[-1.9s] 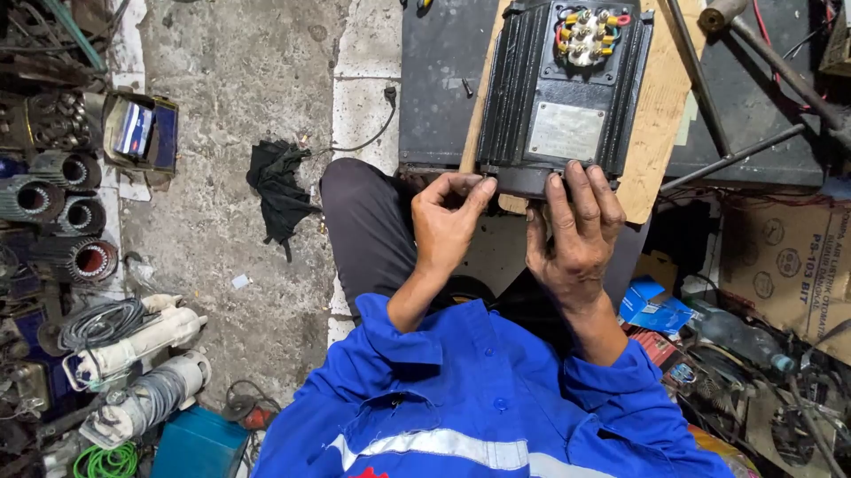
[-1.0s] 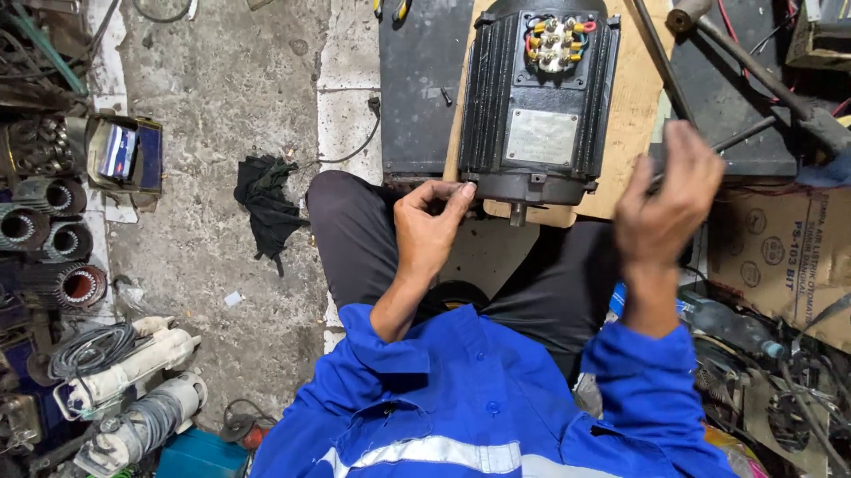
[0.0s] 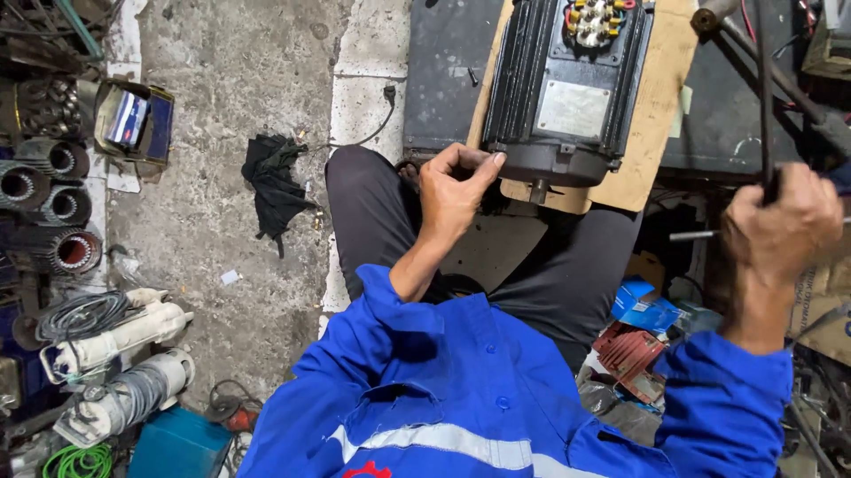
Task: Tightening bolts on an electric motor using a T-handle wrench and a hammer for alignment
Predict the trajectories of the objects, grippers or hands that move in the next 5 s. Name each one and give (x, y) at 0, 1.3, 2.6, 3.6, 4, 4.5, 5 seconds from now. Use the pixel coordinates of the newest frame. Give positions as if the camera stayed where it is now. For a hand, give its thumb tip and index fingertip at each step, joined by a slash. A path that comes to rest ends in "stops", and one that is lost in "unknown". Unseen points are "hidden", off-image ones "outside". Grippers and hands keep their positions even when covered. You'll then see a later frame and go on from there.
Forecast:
T-handle socket wrench: (767, 126) (493, 347) (496, 354) (493, 350) (493, 342) (482, 345) (479, 342)
small dark bolt: (495, 150) (518, 185) hidden hidden hidden hidden hidden
left hand: (497, 160)/(491, 168) (509, 223)/(509, 190) (518, 263)/(541, 256) (509, 301)/(532, 298) (505, 301)/(526, 295) (494, 304)/(511, 306) (492, 294)/(507, 296)
right hand: (766, 187)/(773, 184) (483, 384)/(468, 388) (484, 431)/(498, 401) (485, 424)/(472, 395) (494, 407)/(474, 398) (489, 427)/(517, 450) (459, 393)/(476, 412)

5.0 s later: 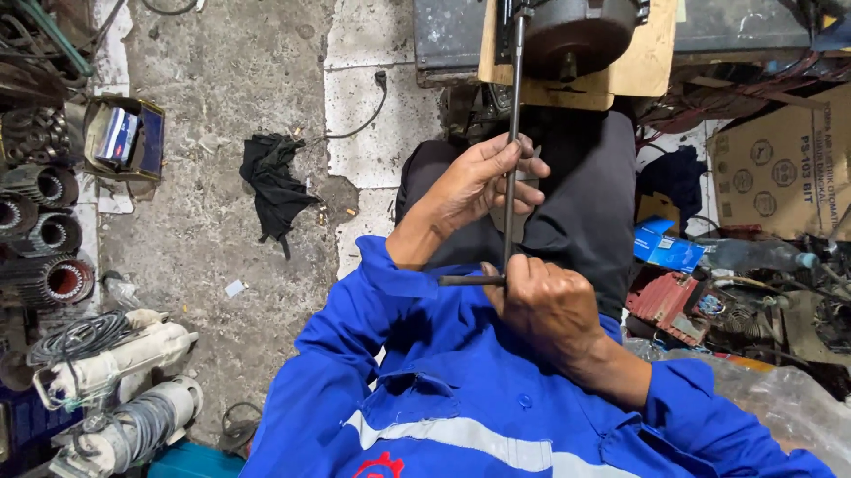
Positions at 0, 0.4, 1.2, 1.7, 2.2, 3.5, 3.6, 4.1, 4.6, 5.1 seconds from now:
left hand: (511, 143)/(527, 149) (515, 146)/(538, 146) (515, 150)/(527, 150) (514, 142)/(538, 136) (508, 148)/(533, 138) (492, 172)/(523, 172) (513, 188)/(535, 179) (518, 182)/(540, 180) (508, 181)/(522, 180) (508, 177)/(525, 178)
right hand: (498, 272)/(521, 285) (526, 264)/(476, 266) (500, 277)/(513, 283) (510, 273)/(522, 283) (519, 270)/(520, 275) (515, 283)/(498, 279) (513, 286)/(498, 283) (540, 279)/(512, 287) (489, 292)/(521, 291) (509, 271)/(462, 273)

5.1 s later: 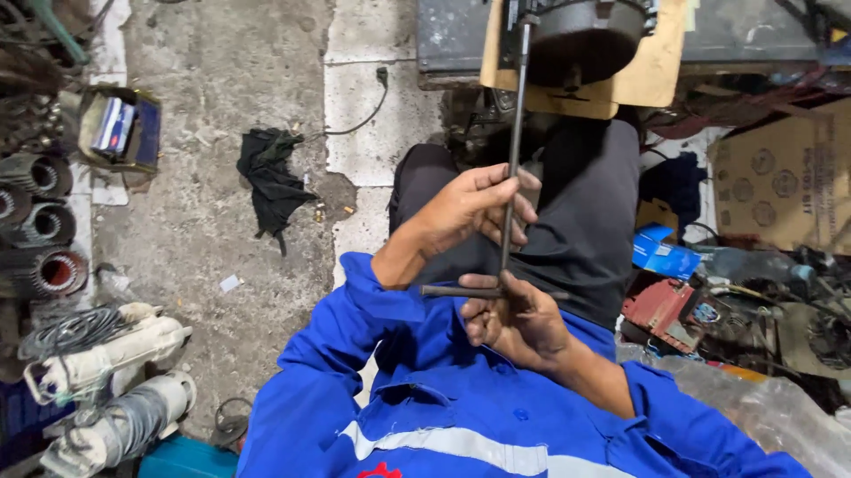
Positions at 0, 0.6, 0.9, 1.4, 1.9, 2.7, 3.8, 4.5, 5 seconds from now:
T-handle socket wrench: (512, 183) (509, 186) (520, 188) (529, 189) (516, 183) (510, 182) (519, 200) (746, 98) outside
left hand: (513, 183)/(530, 185) (512, 194)/(519, 194) (518, 189)/(537, 193) (498, 264)/(508, 255) (464, 295)/(480, 273) (520, 187)/(536, 201) (498, 294)/(512, 279) (494, 68)/(492, 38) outside
right hand: (512, 277)/(465, 278) (482, 281)/(517, 295) (506, 281)/(490, 294) (517, 272)/(498, 290) (521, 266)/(475, 280) (490, 288)/(523, 291) (533, 299)/(529, 305) (713, 248)/(700, 204) (701, 67)/(690, 40)

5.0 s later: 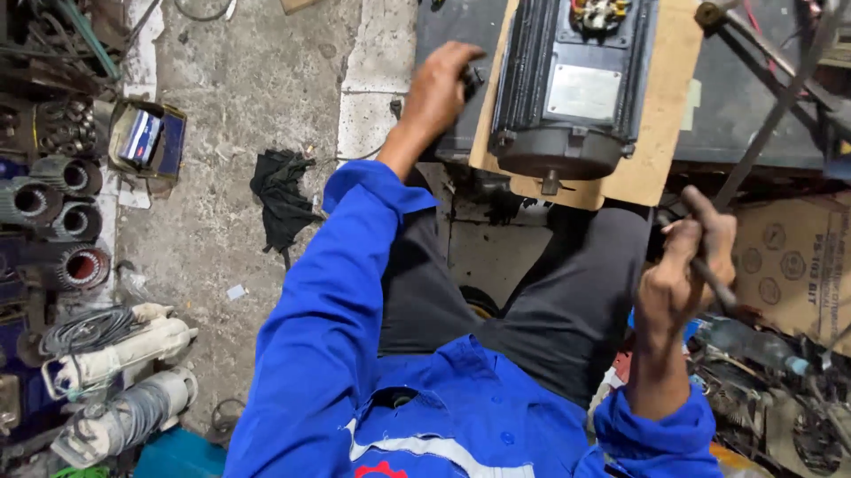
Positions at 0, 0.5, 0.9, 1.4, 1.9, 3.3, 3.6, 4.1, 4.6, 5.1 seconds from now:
black electric motor: (574, 80) (574, 80) (574, 80) (530, 109) (530, 112) (531, 88) stops
T-handle socket wrench: (758, 143) (661, 73) (604, 47) stops
tan cardboard sheet: (660, 119) (660, 119) (660, 119) (660, 119) (660, 119) outside (656, 108) stops
small dark bolt: (475, 76) hidden hidden hidden hidden hidden hidden hidden (621, 203) (600, 204)
left hand: (460, 76)/(480, 51) (453, 68)/(449, 66) outside outside outside outside/(416, 4) (336, 20)/(343, 7) (508, 229)/(514, 199) (590, 234)/(592, 207) (620, 207)/(632, 193)
right hand: (695, 222)/(688, 191) (642, 119)/(644, 102) (656, 122)/(669, 68) (565, 149)/(592, 108) (581, 133)/(595, 94) (680, 67)/(655, 34) (657, 178)/(658, 150) (506, 259)/(512, 233) (646, 209)/(648, 204) (615, 203)/(635, 194)

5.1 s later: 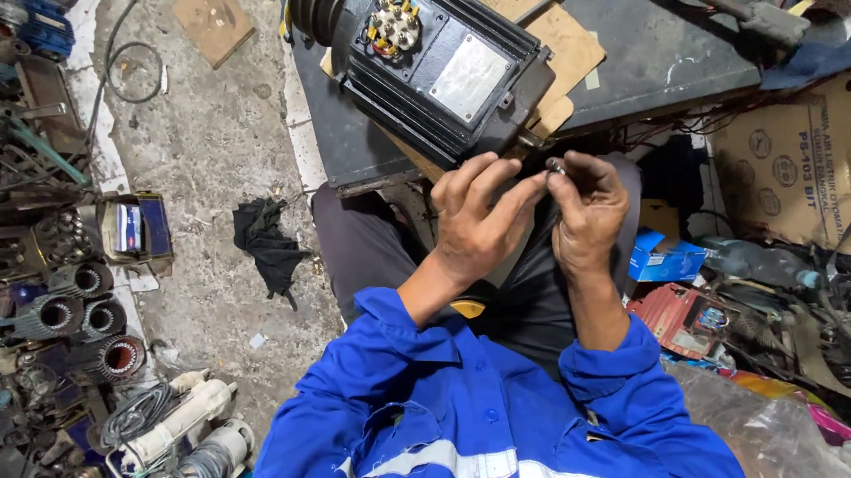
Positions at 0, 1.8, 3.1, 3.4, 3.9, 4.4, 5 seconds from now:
black electric motor: (439, 69) (423, 68) (418, 66) (422, 58) stops
left hand: (539, 188)/(543, 174) (506, 113)/(520, 71) (520, 124)/(519, 109) (523, 119)/(517, 107) (509, 134)/(512, 112) (515, 134)/(513, 112) (517, 132)/(513, 114)
right hand: (552, 174)/(570, 160) (553, 61)/(542, 59) (509, 149)/(511, 135) (505, 153)/(506, 141) (507, 151)/(516, 138) (512, 151)/(521, 144) (507, 159)/(514, 151)

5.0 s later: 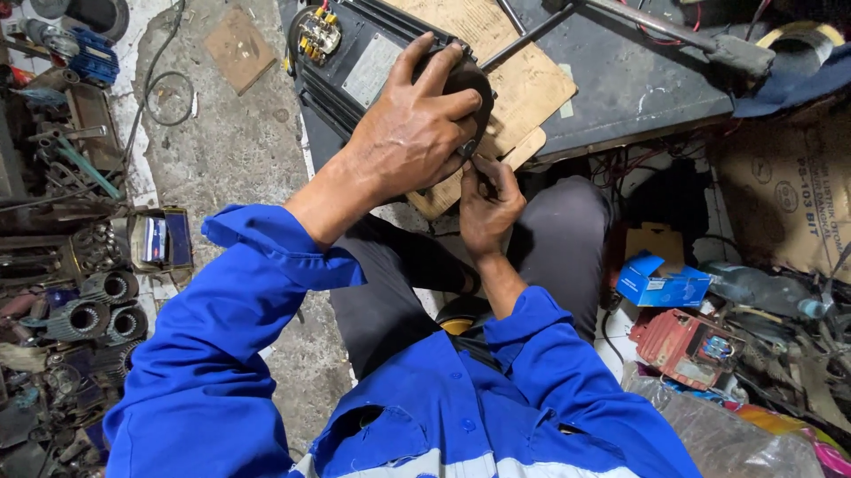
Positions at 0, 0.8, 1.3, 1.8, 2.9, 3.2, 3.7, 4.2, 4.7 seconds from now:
left hand: (466, 142)/(462, 125) (471, 133)/(467, 121) (469, 140)/(469, 124) (467, 143)/(466, 129) (471, 140)/(468, 132) (472, 141)/(464, 136) (474, 141)/(464, 139) stops
right hand: (468, 170)/(474, 162) (462, 171)/(468, 158) (465, 171)/(470, 162) (465, 175)/(470, 164) (464, 176)/(468, 162) (463, 174)/(467, 166) (464, 175)/(467, 173) (461, 172)/(466, 174) (462, 174)/(469, 179)

